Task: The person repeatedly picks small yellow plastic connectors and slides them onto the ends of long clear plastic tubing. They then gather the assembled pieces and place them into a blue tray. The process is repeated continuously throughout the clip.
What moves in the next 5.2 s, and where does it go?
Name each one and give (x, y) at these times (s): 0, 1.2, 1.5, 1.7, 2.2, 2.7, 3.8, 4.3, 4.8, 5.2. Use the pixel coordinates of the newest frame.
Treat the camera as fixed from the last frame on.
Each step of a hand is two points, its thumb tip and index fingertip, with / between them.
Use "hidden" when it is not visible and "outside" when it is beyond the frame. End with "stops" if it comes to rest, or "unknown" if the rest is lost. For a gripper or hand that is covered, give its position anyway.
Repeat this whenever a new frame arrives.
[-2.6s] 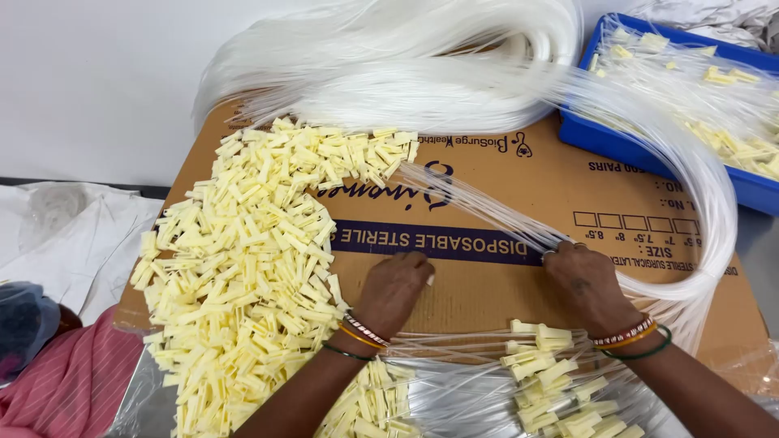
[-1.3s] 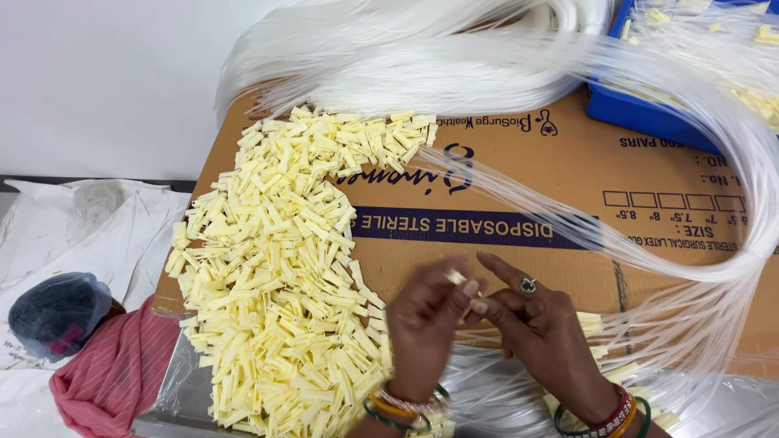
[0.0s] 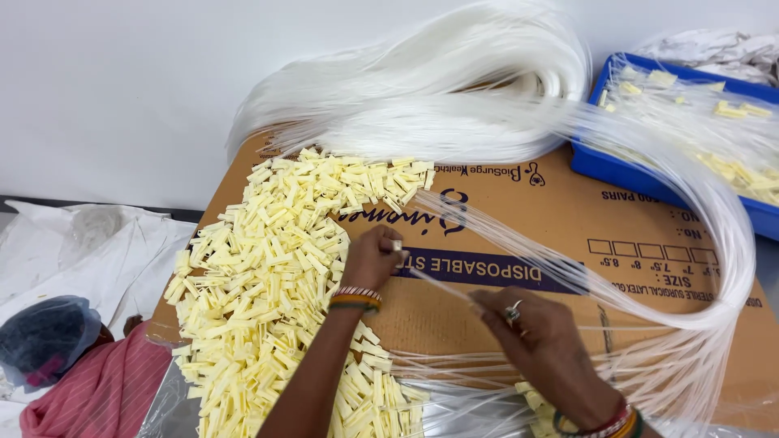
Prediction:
yellow plastic connector: hidden hidden (392, 200) (407, 235) (415, 274) (428, 287) (520, 317) (520, 317) hidden hidden
yellow plastic connector: hidden hidden hidden hidden hidden hidden (373, 223) (429, 283) (471, 317) hidden
clear plastic tube: hidden (561, 280) (552, 266) (553, 262) (443, 304) (477, 322) hidden hidden hidden hidden
clear plastic tube: hidden hidden hidden hidden hidden hidden (486, 253) (472, 329) (484, 329) hidden
left hand: (404, 253)/(397, 240) (392, 210)/(376, 205) (400, 206)/(387, 199) (415, 241)/(404, 230) (412, 269)/(411, 256) (435, 286)/(429, 267) (371, 233)/(363, 223) (422, 286)/(423, 265) (476, 321)/(470, 298) (365, 259)/(380, 249)
right hand: (481, 315)/(474, 300) (570, 302)/(568, 290) (574, 283)/(573, 283) (570, 274)/(563, 263) (468, 326)/(460, 301) (502, 347)/(499, 332) (517, 270)/(517, 263) (489, 354)/(490, 339) (486, 338)/(488, 295) (564, 331)/(551, 306)

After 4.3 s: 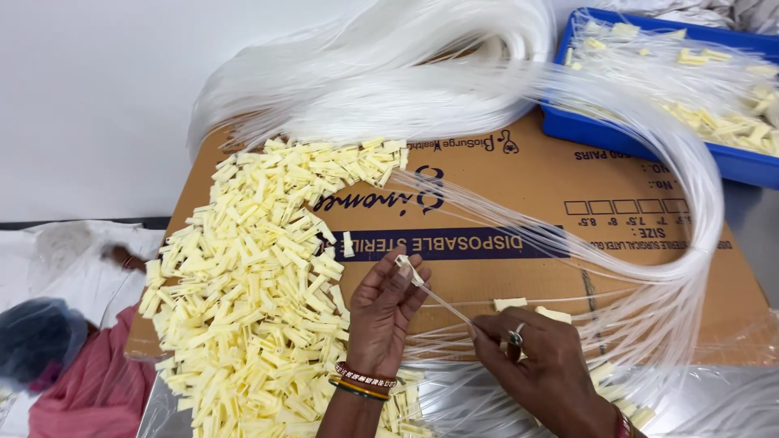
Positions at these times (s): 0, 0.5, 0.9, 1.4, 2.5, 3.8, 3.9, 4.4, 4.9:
yellow plastic connector: (410, 270) (455, 300) hidden hidden hidden hidden hidden hidden hidden
yellow plastic connector: (347, 243) (347, 243) (355, 242) (365, 241) (411, 281) hidden hidden hidden hidden
yellow plastic connector: hidden hidden hidden hidden hidden (390, 267) (385, 275) (391, 280) (416, 296)
clear plastic tube: hidden hidden hidden (515, 228) (455, 308) hidden hidden hidden hidden
clear plastic tube: hidden hidden hidden hidden hidden (414, 298) (413, 317) (443, 313) (456, 314)
left hand: (403, 274)/(403, 252) (460, 304)/(452, 281) (343, 252)/(358, 240) (375, 256)/(362, 225) (423, 288)/(408, 258) (389, 276)/(382, 244) (388, 286)/(380, 252) (392, 283)/(383, 254) (427, 300)/(407, 263)
right hand: (476, 336)/(475, 320) (472, 319)/(471, 275) (549, 302)/(535, 279) (535, 244)/(531, 239) (480, 333)/(475, 314) (454, 311)/(439, 285) (448, 334)/(438, 312) (470, 337)/(467, 323) (478, 331)/(474, 298)

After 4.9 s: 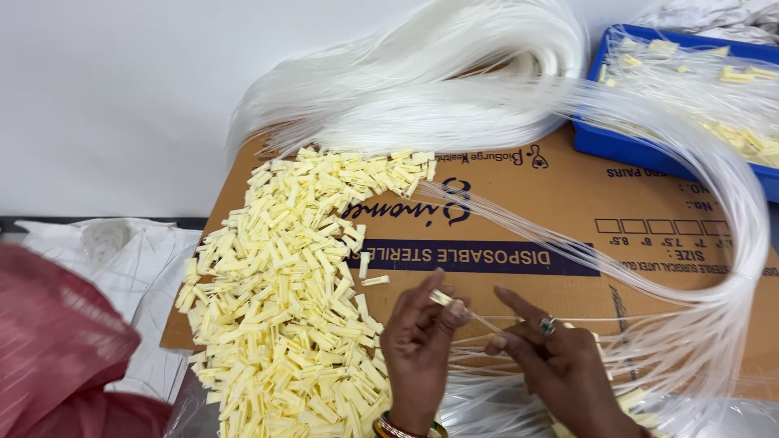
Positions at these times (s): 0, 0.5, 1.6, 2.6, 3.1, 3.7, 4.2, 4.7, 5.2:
yellow plastic connector: (447, 302) (435, 299) (454, 306) (424, 284) (473, 325) hidden hidden hidden hidden
yellow plastic connector: (375, 280) (375, 280) (375, 280) (375, 280) (375, 280) (391, 273) (411, 283) stops
clear plastic tube: (486, 322) (474, 327) (494, 323) (465, 307) (493, 336) hidden hidden hidden hidden
clear plastic tube: hidden hidden hidden hidden hidden hidden (554, 248) (424, 290) (463, 311)
left hand: (458, 306)/(438, 269) (444, 303)/(428, 271) (455, 309)/(439, 288) (417, 282)/(417, 266) (454, 314)/(463, 296) (397, 281)/(392, 270) (426, 292)/(409, 280) (415, 291)/(412, 277) (407, 282)/(403, 265)
right hand: (507, 342)/(504, 309) (505, 351)/(494, 319) (518, 345)/(511, 323) (486, 330)/(486, 322) (487, 341)/(480, 309) (568, 345)/(568, 338) (574, 259)/(565, 247) (447, 303)/(440, 292) (488, 333)/(486, 323)

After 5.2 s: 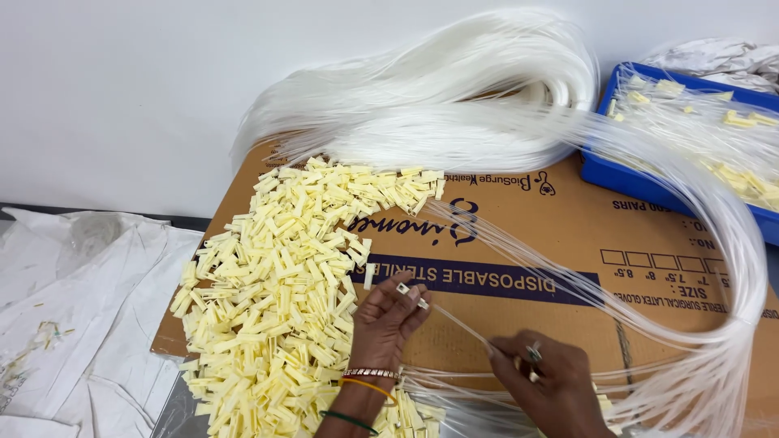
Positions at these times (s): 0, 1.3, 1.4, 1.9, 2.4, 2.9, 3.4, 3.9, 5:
yellow plastic connector: (413, 296) (454, 319) (439, 313) (468, 328) (525, 362) hidden hidden hidden hidden
yellow plastic connector: (369, 276) (369, 276) (369, 276) (369, 276) (369, 276) (381, 270) (436, 291) (424, 288) (451, 321)
clear plastic tube: (469, 330) (481, 359) (472, 353) (475, 358) (474, 340) hidden hidden hidden hidden
clear plastic tube: hidden hidden hidden hidden hidden (594, 296) (457, 320) (486, 337) (480, 347)
left hand: (412, 295)/(408, 278) (457, 320)/(449, 301) (439, 309)/(431, 290) (471, 336)/(453, 308) (434, 316)/(435, 301) (376, 268)/(382, 257) (440, 290)/(437, 270) (416, 287)/(421, 269) (460, 325)/(448, 297)
right hand: (493, 354)/(491, 344) (509, 364)/(502, 315) (495, 375)/(486, 350) (476, 363)/(478, 316) (545, 376)/(536, 360) (614, 316)/(617, 319) (489, 330)/(483, 309) (514, 365)/(514, 356) (499, 343)/(491, 351)

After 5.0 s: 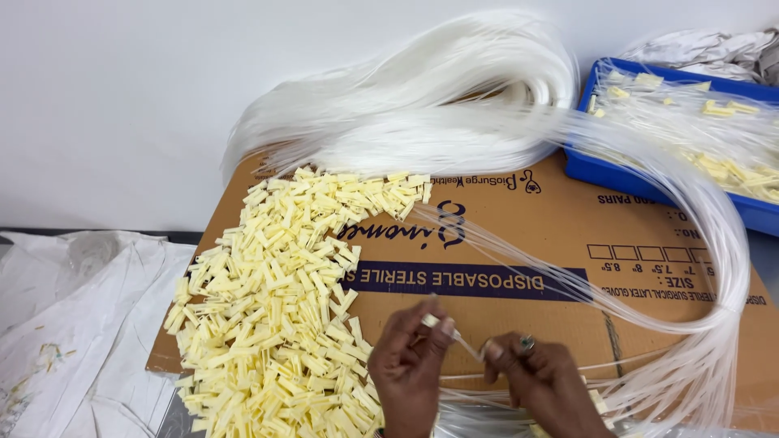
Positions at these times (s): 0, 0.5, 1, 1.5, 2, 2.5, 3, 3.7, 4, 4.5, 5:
yellow plastic connector: (438, 326) (459, 332) (470, 343) hidden hidden hidden hidden hidden hidden hidden hidden
yellow plastic connector: hidden hidden hidden (356, 255) (378, 266) (415, 298) (421, 302) (530, 373) (490, 344) stops
yellow plastic connector: hidden hidden hidden hidden hidden (366, 264) (366, 264) (366, 264) (382, 275) (415, 299) (413, 307)
clear plastic tube: (471, 350) (475, 343) (488, 349) hidden hidden hidden hidden hidden hidden hidden hidden
clear plastic tube: hidden hidden hidden (575, 297) (516, 290) (431, 313) (470, 340) (472, 344) (451, 338) hidden hidden
clear plastic tube: hidden hidden hidden hidden hidden hidden hidden hidden (557, 285) (452, 303) (462, 346)
left hand: (448, 329)/(435, 302) (461, 332)/(452, 308) (457, 329)/(467, 317) (356, 250)/(340, 252) (385, 275)/(379, 262) (422, 302)/(412, 295) (411, 305)/(413, 288) (412, 300)/(412, 294) (376, 271)/(377, 266) (416, 308)/(412, 275) (408, 308)/(409, 284)
right hand: (490, 345)/(484, 354) (482, 348)/(479, 355) (483, 354)/(478, 345) (592, 316)/(591, 312) (536, 309)/(532, 294) (454, 330)/(450, 321) (493, 362)/(493, 350) (561, 391)/(558, 376) (581, 306)/(577, 303) (492, 326)/(476, 304) (486, 373)/(483, 355)

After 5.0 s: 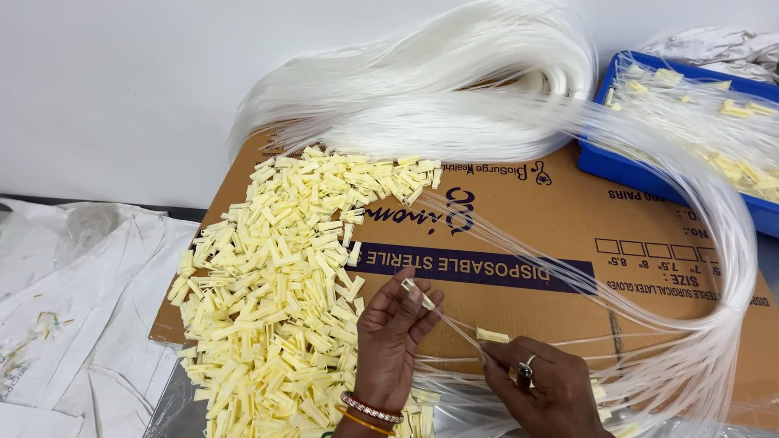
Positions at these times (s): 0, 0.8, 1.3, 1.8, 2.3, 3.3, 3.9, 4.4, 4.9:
yellow plastic connector: (417, 294) (506, 393) (498, 380) stops
yellow plastic connector: hidden hidden (390, 248) (395, 246) (409, 272) (407, 286) (455, 325) hidden hidden
clear plastic tube: (465, 336) (467, 382) hidden hidden hidden hidden hidden hidden hidden
clear plastic tube: hidden hidden (546, 264) (523, 263) (460, 303) (464, 328) (474, 340) (471, 343) hidden
left hand: (412, 295)/(413, 272) (358, 250)/(356, 247) (399, 253)/(381, 243) (408, 250)/(388, 246) (416, 256)/(389, 246) (407, 287)/(405, 268) (460, 327)/(457, 295) (409, 295)/(403, 279) (386, 257)/(386, 244)
right hand: (488, 363)/(485, 346) (526, 390)/(526, 368) (569, 283)/(567, 283) (544, 264)/(545, 254) (482, 326)/(479, 315) (487, 353)/(485, 339) (480, 342)/(479, 332) (576, 395)/(572, 375) (584, 282)/(576, 275)

